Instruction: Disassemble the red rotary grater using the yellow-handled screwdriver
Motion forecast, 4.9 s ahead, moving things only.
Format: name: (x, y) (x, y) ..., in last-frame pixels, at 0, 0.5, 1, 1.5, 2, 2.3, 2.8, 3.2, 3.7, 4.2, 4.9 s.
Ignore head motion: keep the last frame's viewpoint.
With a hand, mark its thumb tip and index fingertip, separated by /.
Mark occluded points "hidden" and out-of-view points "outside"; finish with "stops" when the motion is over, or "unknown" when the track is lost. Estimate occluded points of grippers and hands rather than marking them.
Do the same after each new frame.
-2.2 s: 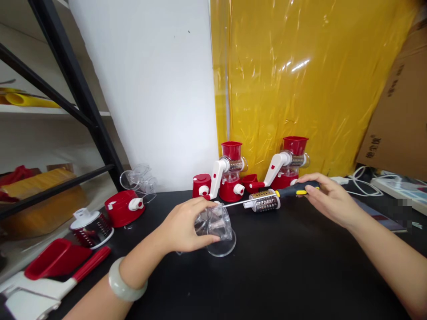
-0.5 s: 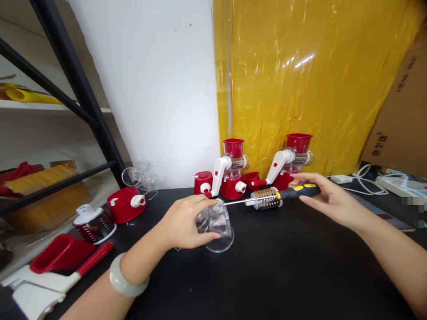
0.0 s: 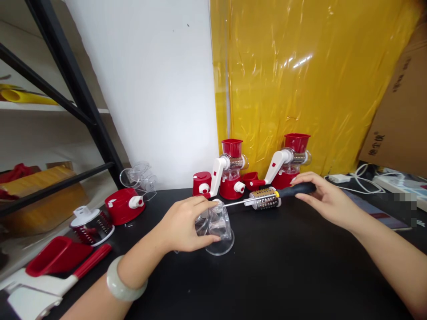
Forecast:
right hand: (295, 192)/(291, 184) (291, 196)/(292, 188) (299, 189)/(295, 175) (306, 184)/(300, 182) (304, 183)/(295, 187) (298, 191)/(292, 181) (295, 194)/(292, 180) (293, 200)/(296, 197) (299, 192)/(292, 182) (294, 198)/(289, 190) (305, 190)/(296, 182)

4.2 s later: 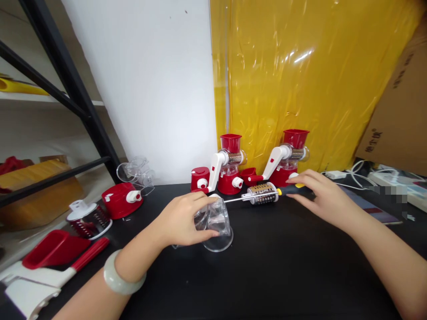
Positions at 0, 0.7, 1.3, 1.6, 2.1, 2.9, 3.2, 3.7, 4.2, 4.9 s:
yellow and black screwdriver: (280, 191) (281, 191) (280, 189) (281, 190) (282, 194) (281, 192) (282, 191) (282, 192) (285, 192) (284, 200)
clear plastic grater housing: (212, 222) (212, 222) (213, 222) (213, 222) (213, 222) (213, 222) (213, 222) (214, 222) (214, 223) (208, 197)
left hand: (217, 234)/(218, 201) (216, 234)/(217, 200) (216, 236)/(218, 201) (216, 235)/(218, 202) (215, 235)/(218, 202) (216, 235)/(218, 201) (216, 235)/(217, 201) (215, 235)/(218, 202) (216, 236)/(218, 202) (218, 212)/(234, 213)
right hand: (291, 193)/(287, 186) (303, 185)/(294, 177) (298, 185)/(292, 177) (299, 185)/(298, 183) (299, 183)/(295, 187) (297, 190)/(295, 186) (297, 189)/(291, 179) (296, 191)/(299, 185) (299, 189)/(302, 184) (293, 196)/(294, 193)

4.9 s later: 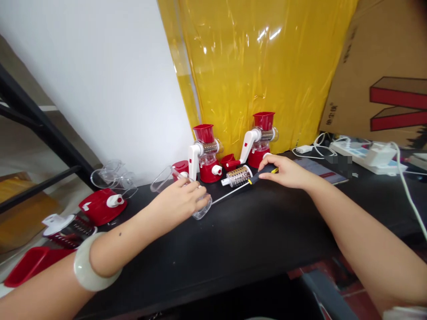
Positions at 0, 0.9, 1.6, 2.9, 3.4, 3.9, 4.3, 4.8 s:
yellow and black screwdriver: (252, 180) (258, 163) (250, 172) (247, 176) (245, 175) stops
clear plastic grater housing: (181, 189) (181, 193) (181, 207) (182, 211) stops
left hand: (193, 201)/(209, 200) (188, 204)/(187, 179) (187, 217)/(185, 189) (189, 222)/(188, 194) (188, 221)/(187, 194) (187, 220)/(187, 194) (188, 222)/(187, 195) (189, 224)/(188, 195)
right hand: (257, 176)/(260, 173) (269, 159)/(270, 156) (258, 169)/(261, 165) (255, 172)/(259, 170) (257, 176)/(252, 164) (262, 163)/(257, 167) (257, 165)/(254, 160) (256, 170)/(256, 158)

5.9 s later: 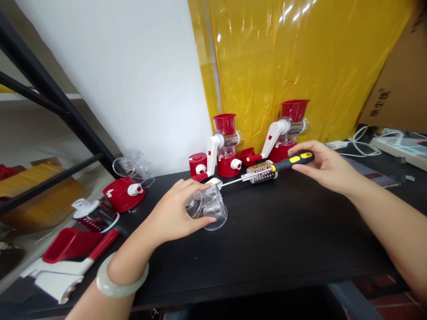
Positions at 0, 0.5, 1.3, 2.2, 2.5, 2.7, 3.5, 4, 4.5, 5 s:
yellow and black screwdriver: (274, 167) (274, 170) (274, 168) (276, 170) (277, 171) (277, 172) (280, 171) (284, 169) (284, 182) (286, 182)
right hand: (290, 165)/(289, 154) (288, 168)/(285, 159) (291, 168)/(281, 161) (291, 169)/(280, 160) (290, 169)/(282, 162) (292, 169)/(277, 161) (295, 170)/(281, 165) (299, 168)/(286, 165) (301, 180)/(288, 181) (305, 180)/(290, 180)

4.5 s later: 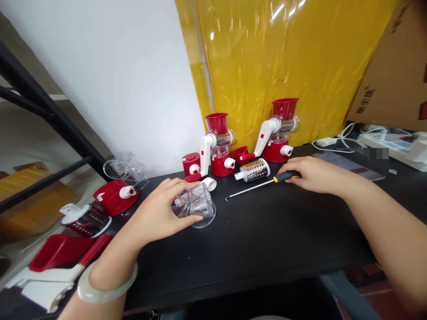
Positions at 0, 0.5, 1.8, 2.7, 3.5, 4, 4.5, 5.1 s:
yellow and black screwdriver: (276, 180) (278, 179) (286, 177) (286, 167) (271, 173) (271, 174) (266, 174) (268, 173)
small metal screw: (227, 199) (231, 200) (240, 199) hidden (237, 205) stops
left hand: (199, 216)/(199, 187) (203, 211)/(199, 182) (260, 233)/(243, 203) (253, 228)/(248, 204) (202, 210)/(202, 184) stops
right hand: (292, 177)/(280, 178) (295, 177)/(282, 178) (306, 174)/(291, 177) (301, 167)/(292, 167) (279, 175)/(271, 173) (284, 170)/(270, 168) (283, 172)/(268, 159) (280, 178)/(271, 160)

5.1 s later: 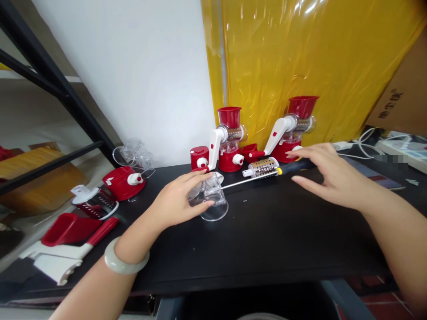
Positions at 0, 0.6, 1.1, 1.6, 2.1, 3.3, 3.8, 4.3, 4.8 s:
right hand: (294, 176)/(286, 157) (301, 167)/(287, 153) (298, 169)/(285, 163) (295, 171)/(295, 165) (300, 166)/(296, 161) (304, 160)/(301, 158) (304, 158)/(298, 157) (304, 157)/(299, 157) (299, 159)/(294, 162)

